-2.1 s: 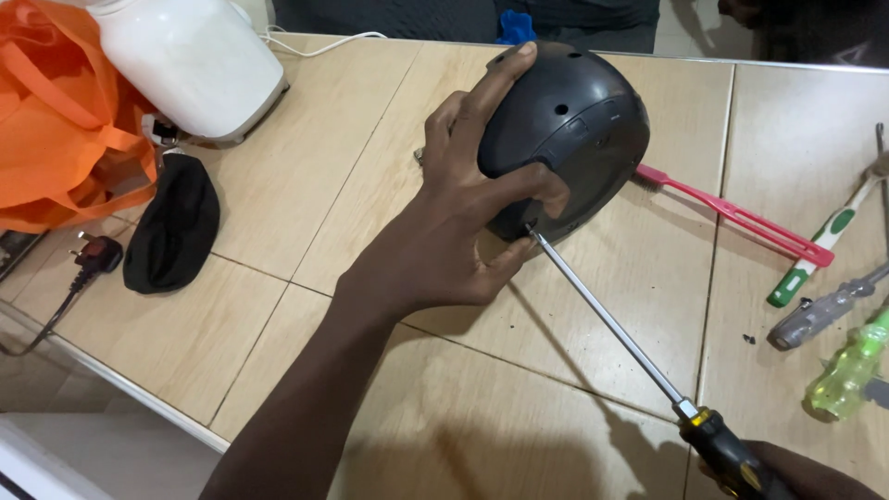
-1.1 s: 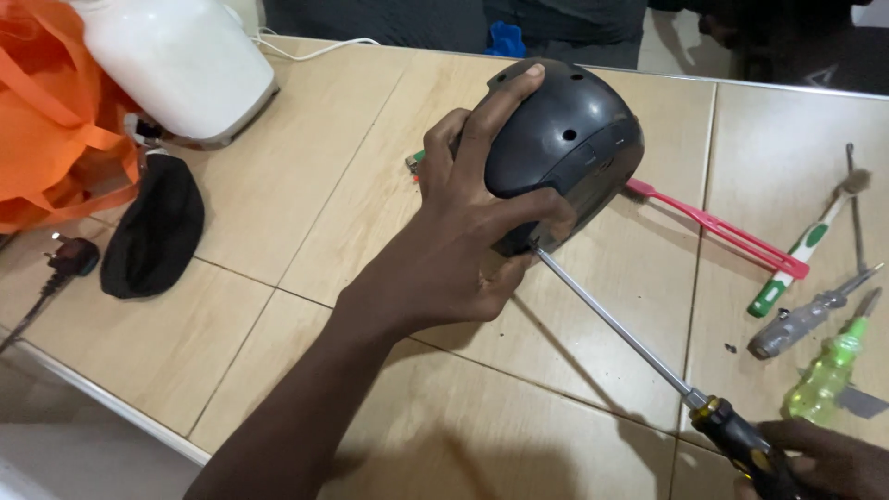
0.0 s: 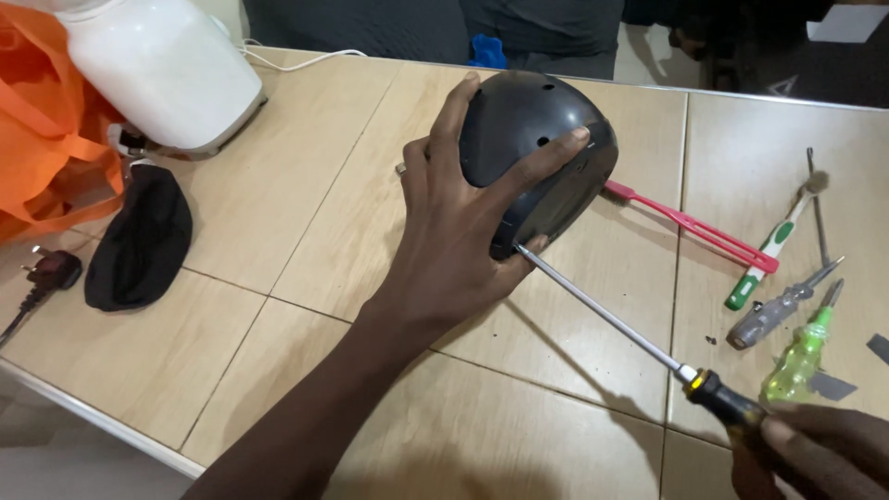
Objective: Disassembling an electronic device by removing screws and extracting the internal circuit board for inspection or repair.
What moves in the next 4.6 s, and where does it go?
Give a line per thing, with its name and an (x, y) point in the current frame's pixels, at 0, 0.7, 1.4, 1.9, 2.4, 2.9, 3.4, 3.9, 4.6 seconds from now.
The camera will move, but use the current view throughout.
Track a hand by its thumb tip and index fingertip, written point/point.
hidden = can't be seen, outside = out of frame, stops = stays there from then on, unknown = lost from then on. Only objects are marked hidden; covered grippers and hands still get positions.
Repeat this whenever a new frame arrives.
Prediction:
long screwdriver with black and yellow handle: (683, 372) (662, 379) (715, 348) (704, 367) (691, 364) (704, 367) (680, 355) (713, 353) (700, 364)
left hand: (533, 236)/(571, 142) (530, 235)/(563, 131) (550, 244)/(576, 137) (560, 258)/(570, 127) (559, 261)/(550, 109) (554, 261)/(550, 109) (558, 264)/(555, 112) (556, 262)/(549, 108) (553, 265)/(551, 116)
right hand: (750, 441)/(767, 402) (727, 476)/(730, 448) (776, 405)/(880, 456) (741, 443)/(835, 432) (740, 437)/(812, 421) (778, 418)/(824, 442) (730, 415)/(773, 448) (750, 399)/(831, 394) (742, 424)/(795, 404)

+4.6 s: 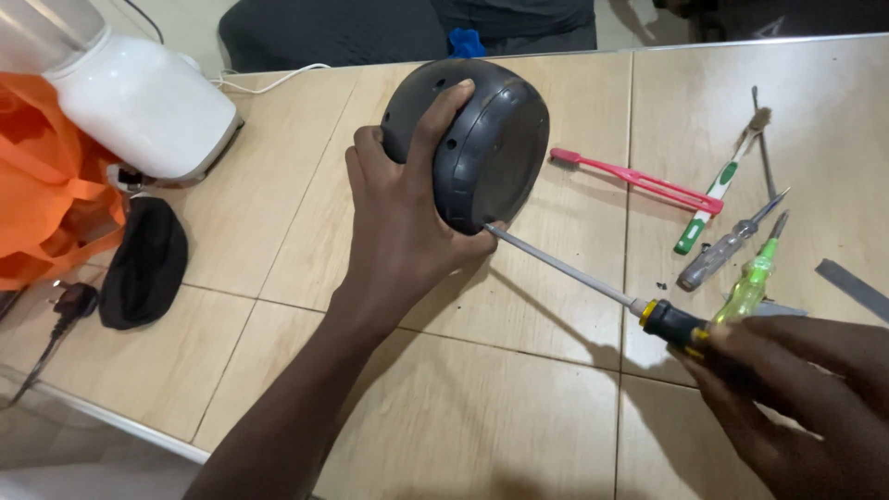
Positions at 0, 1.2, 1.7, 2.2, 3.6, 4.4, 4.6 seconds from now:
round black plastic device housing: (467, 143) (477, 142) (474, 141) (476, 143) (484, 146) (474, 143) (478, 142)
right hand: (681, 357)/(719, 329) (665, 357)/(677, 325) (674, 342)/(692, 307) (677, 349)/(680, 334) (724, 356)/(738, 323) (668, 375)/(702, 320) (664, 354)/(684, 322)

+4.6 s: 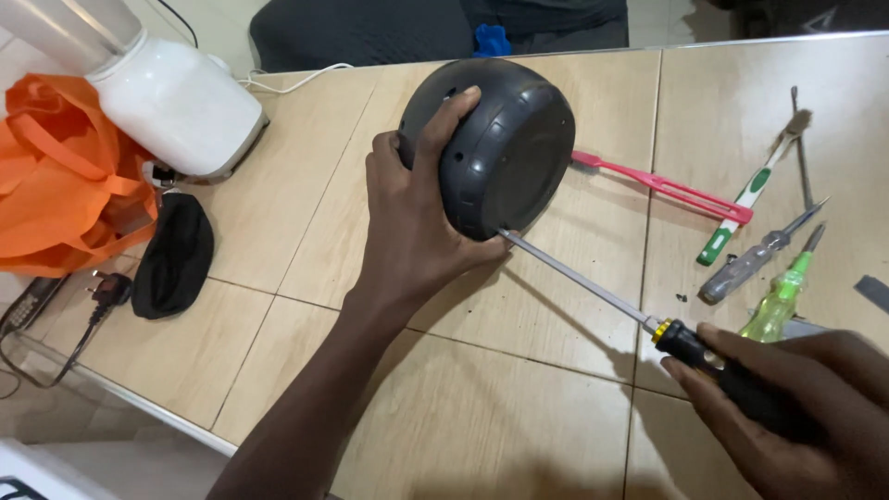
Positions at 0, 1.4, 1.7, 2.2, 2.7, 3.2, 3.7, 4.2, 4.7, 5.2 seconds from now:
round black plastic device housing: (489, 146) (481, 143) (481, 141) (481, 140) (481, 139) (493, 148) (543, 190) (555, 207) (587, 241) (589, 253)
long screwdriver with black and yellow handle: (650, 324) (658, 331) (653, 330) (659, 322) (700, 304) (770, 314) (804, 320) (786, 333) (794, 375) (827, 383)
small metal screw: hidden (497, 224) (495, 223) (509, 215) (547, 209) (573, 276) (591, 292) (566, 315) (569, 392) (600, 400)
left hand: (512, 238)/(463, 99) (512, 237)/(438, 91) (509, 232)/(434, 88) (512, 236)/(435, 88) (509, 230)/(454, 95) (512, 256)/(452, 108) (480, 261)/(543, 178) (542, 282)/(581, 220) (611, 339)/(652, 316) (548, 377)/(624, 330)
right hand: (676, 369)/(699, 337) (687, 367)/(709, 340) (687, 369)/(705, 339) (690, 361)/(708, 331) (737, 339)/(755, 315) (823, 336)/(802, 320) (881, 334)/(847, 310) (846, 345)/(821, 332) (849, 384)/(828, 348) (884, 396)/(850, 357)

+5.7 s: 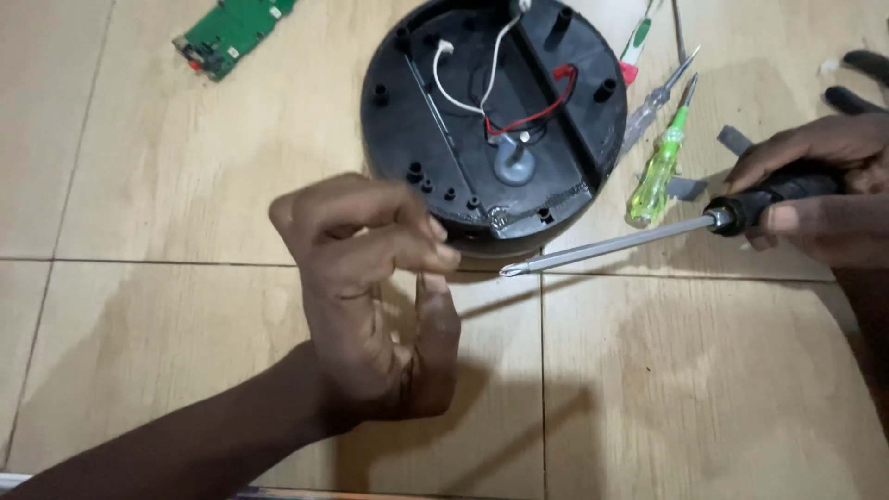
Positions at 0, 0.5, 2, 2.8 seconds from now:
long screwdriver with black and yellow handle: (708, 219) (672, 247) (551, 254) (530, 259)
left hand: (442, 290)/(446, 264) (518, 362)/(538, 344) (561, 317)/(592, 300) (490, 302)/(560, 293)
right hand: (760, 215)/(732, 188) (724, 249)/(697, 212) (590, 292)/(603, 247) (567, 331)/(561, 315)

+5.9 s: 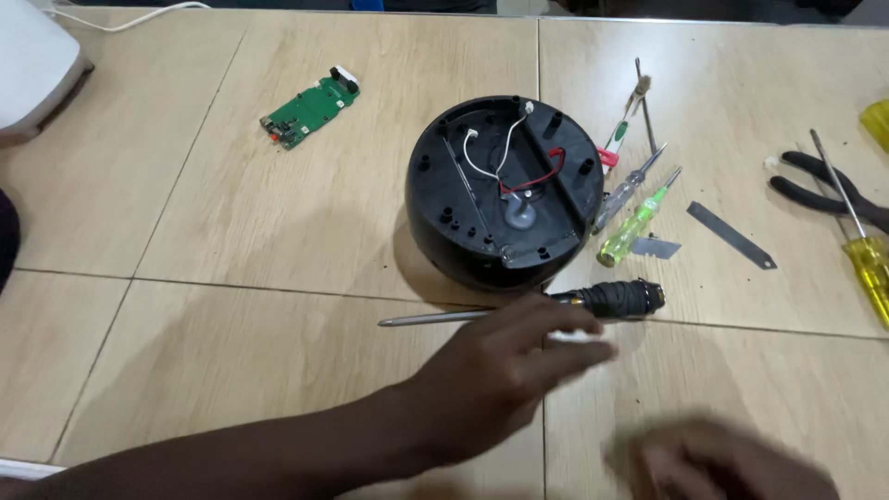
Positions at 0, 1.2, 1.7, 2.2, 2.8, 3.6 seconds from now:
left hand: (580, 357)/(614, 347) (550, 345)/(562, 291) unknown
right hand: (641, 443)/(629, 470) (617, 327)/(601, 294) unknown

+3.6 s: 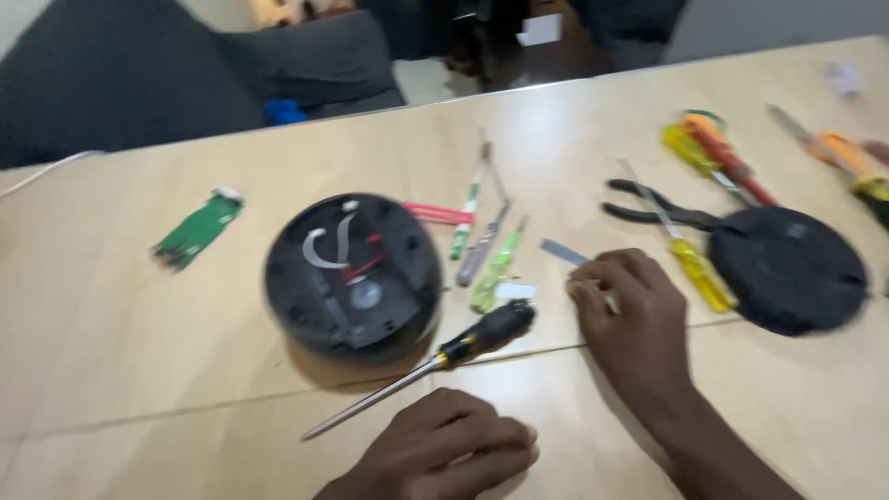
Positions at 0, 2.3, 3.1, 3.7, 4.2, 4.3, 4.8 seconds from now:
round black plastic device housing: (353, 278) (288, 281) (336, 301) (350, 307) (309, 294) (401, 309) (444, 306)
left hand: (523, 463)/(532, 443) (206, 335)/(219, 269) (230, 332)/(239, 258) (249, 325)/(218, 248) (243, 321)/(236, 251) (225, 312)/(236, 251) (198, 318)/(216, 253)

